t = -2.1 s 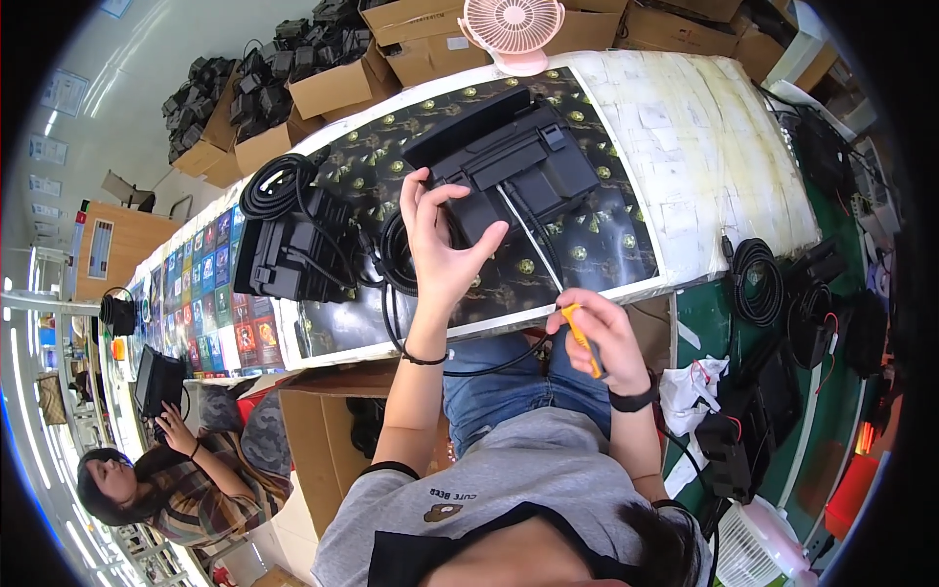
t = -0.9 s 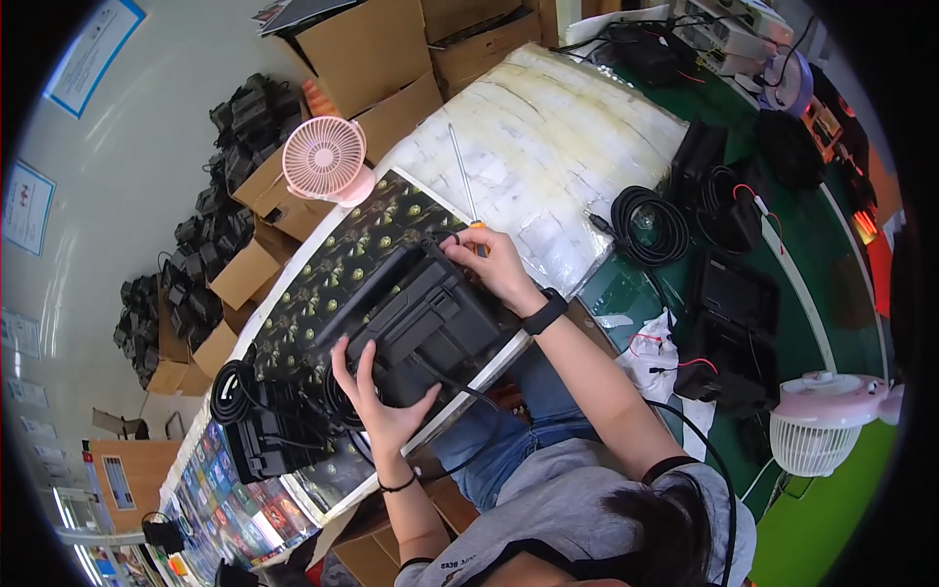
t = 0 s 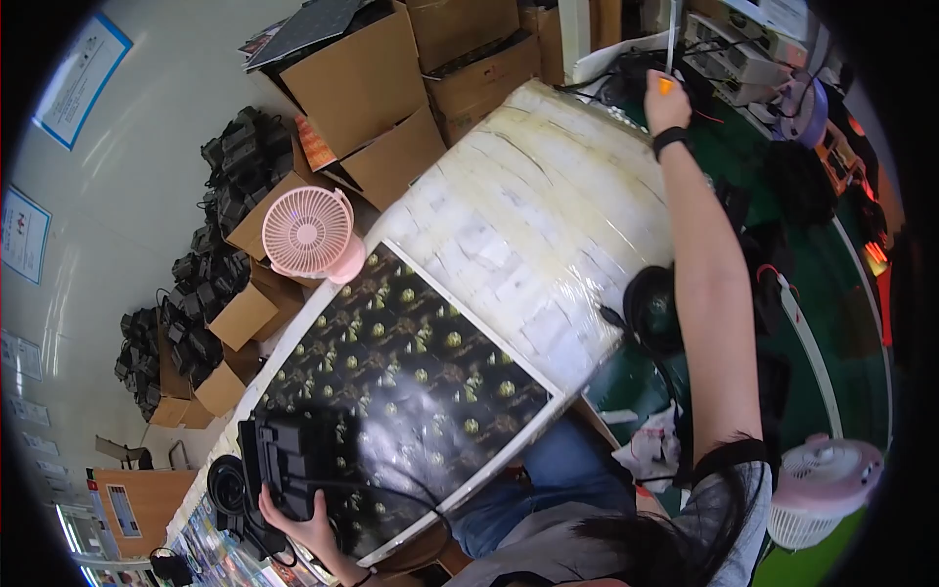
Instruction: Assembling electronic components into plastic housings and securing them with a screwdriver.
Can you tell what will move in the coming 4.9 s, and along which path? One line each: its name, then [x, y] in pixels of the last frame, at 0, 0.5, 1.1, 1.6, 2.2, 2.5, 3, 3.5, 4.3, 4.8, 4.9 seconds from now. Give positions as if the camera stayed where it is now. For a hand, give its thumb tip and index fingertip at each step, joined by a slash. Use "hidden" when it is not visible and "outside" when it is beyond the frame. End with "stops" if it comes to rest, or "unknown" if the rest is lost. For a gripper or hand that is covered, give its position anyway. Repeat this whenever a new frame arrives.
yellow-handled screwdriver: [669, 66] [676, 89] [672, 62] [592, 51] [557, 377] [587, 368] [571, 379] [527, 382] [540, 344] [526, 351] [523, 352]
black hinged plastic housing: [301, 458] [285, 468] [291, 470] [278, 472] [242, 492] stops
black hinged plastic housing: [641, 85] [650, 91] [651, 106] [564, 142] [426, 424] [450, 429] [475, 428] [434, 439] [435, 409] [425, 420] [424, 419]
coiled black cable: hidden hidden hidden hidden [448, 348] [460, 353] [468, 375] [408, 412] [319, 495] stops
red wire with white fuse holder: hidden hidden hidden hidden [385, 339] [400, 342] [417, 397] [350, 459] [442, 510] [361, 521] [358, 511]
left hand: [318, 494]/[264, 486] [310, 503]/[257, 499] [317, 498]/[262, 493] [322, 493]/[268, 494] [277, 499]/[236, 513] [294, 490]/[266, 491] [462, 479]/[455, 479] [434, 470]/[396, 443] [439, 514]/[433, 494] [384, 509]/[392, 498] [378, 504]/[382, 491]
right hand: [647, 68]/[658, 75] [666, 99]/[670, 92] [670, 74]/[681, 74] [574, 63]/[558, 57] [515, 400]/[511, 391] [551, 399]/[536, 349] [547, 406]/[546, 364] [492, 434]/[483, 373] [504, 393]/[499, 331] [490, 403]/[482, 344] [487, 403]/[480, 346]

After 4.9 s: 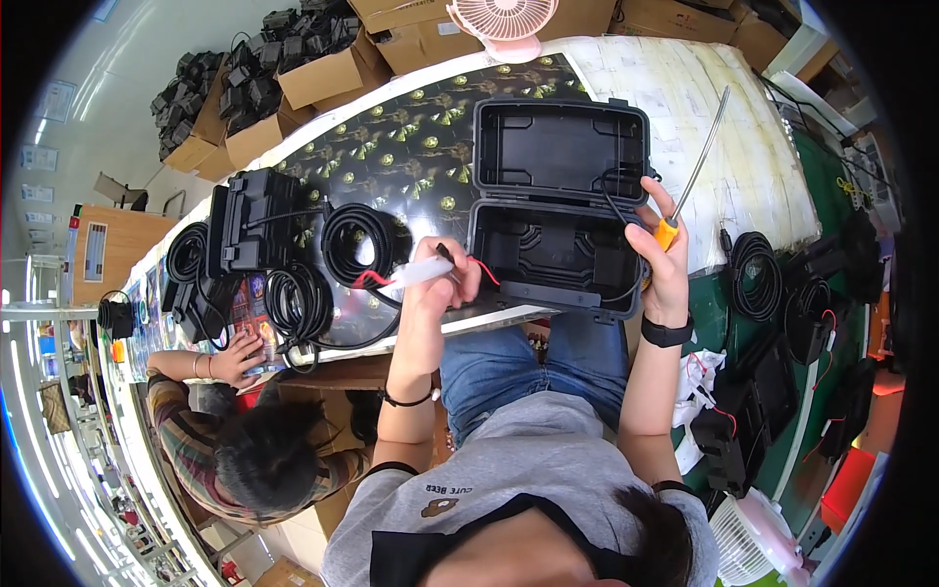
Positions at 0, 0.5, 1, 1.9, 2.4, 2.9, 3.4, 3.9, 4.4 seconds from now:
yellow-handled screwdriver: [679, 207] [671, 203] [660, 194] [684, 191] [708, 196] [692, 192] [634, 189] [632, 157] [632, 199]
black hinged plastic housing: [559, 207] [559, 204] [561, 208] [561, 200] [572, 203] [554, 217] [528, 221] [527, 211] [522, 204]
red wire with white fuse holder: [421, 271] [550, 248] [555, 260] [551, 253] [555, 249] [547, 251] hidden hidden hidden
left hand: [455, 271]/[463, 261] [519, 246]/[521, 224] [568, 309]/[536, 280] [596, 315]/[618, 277] [604, 310]/[604, 293] [513, 286]/[455, 247] [476, 277]/[461, 261] [497, 276]/[461, 217] [498, 274]/[461, 213]
right hand: [622, 230]/[638, 179] [622, 228]/[647, 167] [618, 231]/[640, 160] [630, 210]/[649, 164] [669, 225]/[680, 213] [660, 218]/[668, 211] [603, 215]/[618, 196] [603, 182]/[617, 176] [588, 230]/[590, 200]

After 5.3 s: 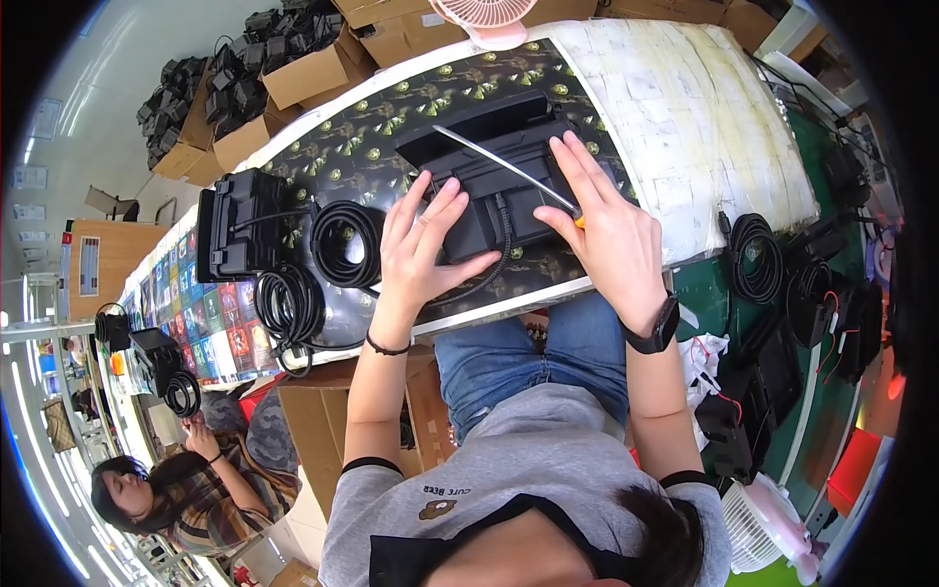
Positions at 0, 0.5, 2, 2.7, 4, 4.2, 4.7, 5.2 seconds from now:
yellow-handled screwdriver: [555, 198] [623, 216] [518, 236] [514, 249] [492, 254] [496, 255] [490, 277] [581, 146]
black hinged plastic housing: [491, 183] [439, 160] [438, 145] [423, 149] [421, 152] [423, 153] [428, 156] [434, 195]
left hand: [485, 246]/[459, 192] [458, 222]/[426, 175] [422, 187]/[406, 135] [415, 189]/[398, 143] [413, 192]/[395, 145] unknown
right hand: [548, 213]/[560, 145] [609, 237]/[611, 204] [550, 277]/[537, 241] [548, 293]/[531, 251] [528, 310]/[504, 258] [535, 305]/[508, 255] [515, 309]/[492, 262] [556, 171]/[562, 159]

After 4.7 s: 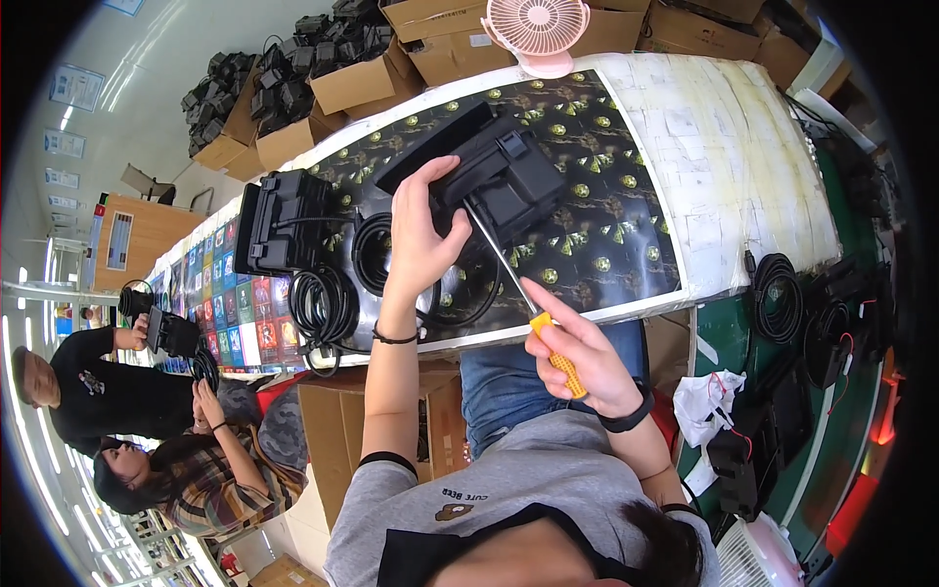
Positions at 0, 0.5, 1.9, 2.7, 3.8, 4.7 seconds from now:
yellow-handled screwdriver: [527, 298] [622, 179] [661, 192] [657, 69] [873, 291] hidden
black hinged plastic housing: [477, 176] [477, 214] [509, 266] [480, 192] [342, 227] [356, 222]
red wire with white fuse holder: hidden hidden hidden [879, 282] [845, 269] hidden
left hand: [458, 213]/[446, 161] [442, 259]/[433, 222] [469, 291]/[420, 212] [463, 233]/[389, 187] [325, 244]/[262, 260] [346, 265]/[302, 250]
right hand: [548, 331]/[530, 285] [596, 201]/[602, 190] [575, 233]/[622, 213] [637, 99]/[661, 101] [860, 306]/[870, 298] unknown

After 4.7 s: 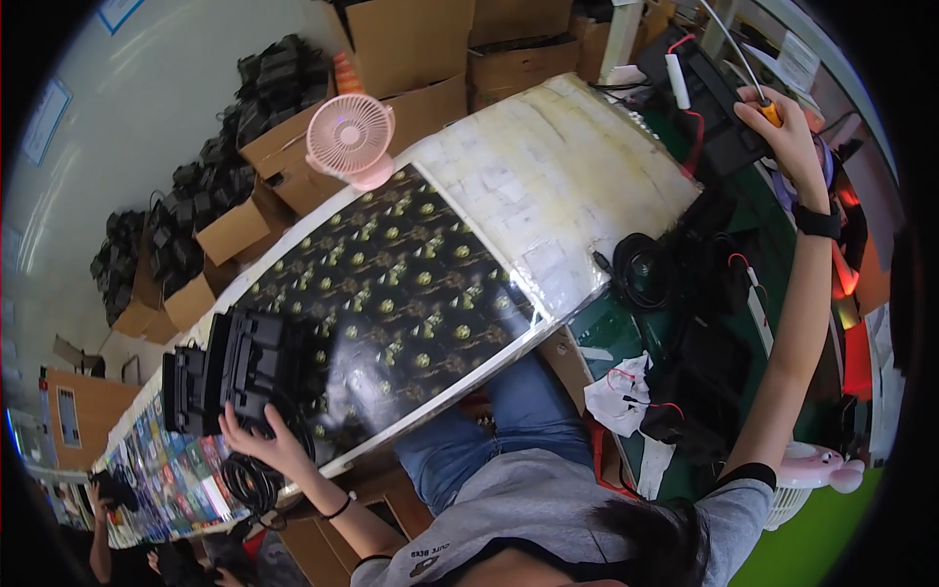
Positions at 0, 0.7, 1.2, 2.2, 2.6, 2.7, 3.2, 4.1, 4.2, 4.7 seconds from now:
yellow-handled screwdriver: [757, 88] [485, 298] [698, 130] [496, 193] [449, 243] [455, 239] [502, 249] [491, 262] [489, 263] [509, 286]
black hinged plastic housing: [707, 106] [445, 303] [458, 291] [397, 330] [396, 329] [400, 331] [396, 335] [393, 347] stops
coiled black cable: hidden hidden [718, 167] [484, 201] [494, 203] stops
red wire with white fuse holder: [678, 81] [462, 393] [457, 381] [457, 381] [367, 421] [365, 404] [373, 419] [423, 381] [397, 392] [398, 388]
left hand: [264, 405]/[226, 402] [457, 378]/[410, 327] [450, 375]/[433, 361] [396, 412]/[354, 382] [344, 418]/[337, 397] [344, 408]/[334, 383] [352, 395]/[344, 404] [441, 420]/[424, 379] [465, 437]/[446, 382] [463, 420]/[467, 387]
right hand: [739, 106]/[740, 99] [510, 320]/[502, 302] [702, 147]/[695, 138] [486, 220]/[470, 204] [433, 262]/[437, 235] [433, 270]/[439, 238] [461, 283]/[467, 232] [454, 296]/[451, 245] [453, 298]/[450, 247] [458, 302]/[456, 259]

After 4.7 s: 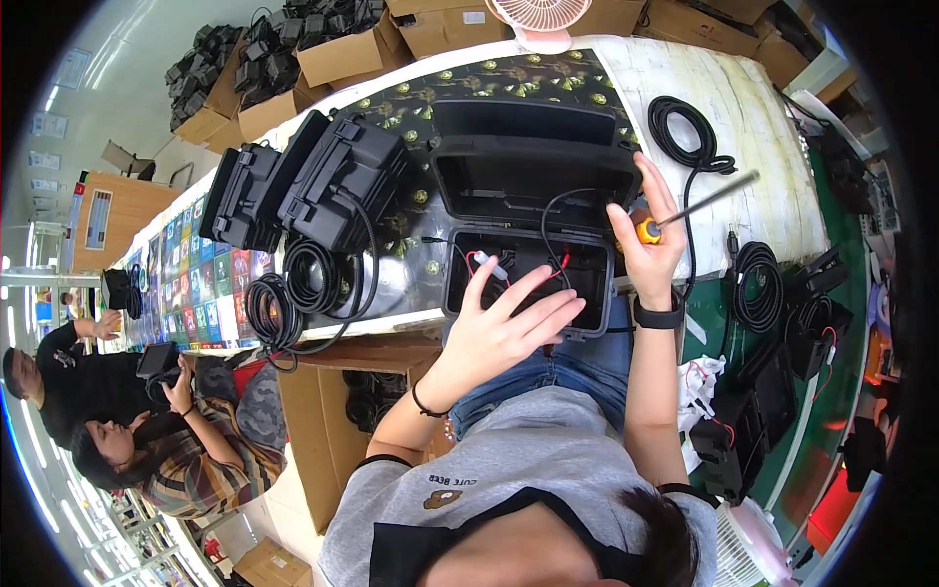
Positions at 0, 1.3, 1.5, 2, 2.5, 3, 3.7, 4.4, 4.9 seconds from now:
yellow-handled screwdriver: [672, 219] [668, 183] [635, 209] [642, 224] [637, 217] [639, 223] [573, 220] [640, 250] [575, 239]
black hinged plastic housing: [533, 220] [532, 192] [534, 194] [533, 205] [528, 207] [517, 215] [512, 209] [495, 157] [492, 151]
red wire with white fuse holder: [491, 266] [481, 211] [483, 192] hidden hidden hidden hidden hidden hidden
left hand: [552, 331]/[578, 298] [510, 250]/[440, 207] [498, 234]/[434, 197] [489, 219]/[448, 196] [489, 217]/[462, 177] [493, 239]/[456, 226] [510, 264]/[455, 191] [502, 215]/[458, 171] [503, 214]/[466, 178]
right hand: [611, 206]/[632, 161] [618, 198]/[627, 163] [598, 230]/[630, 163] [581, 252]/[607, 196] [582, 248]/[599, 206] [589, 249]/[599, 214] [571, 229]/[575, 179] [620, 268]/[640, 214] [597, 284]/[594, 234]

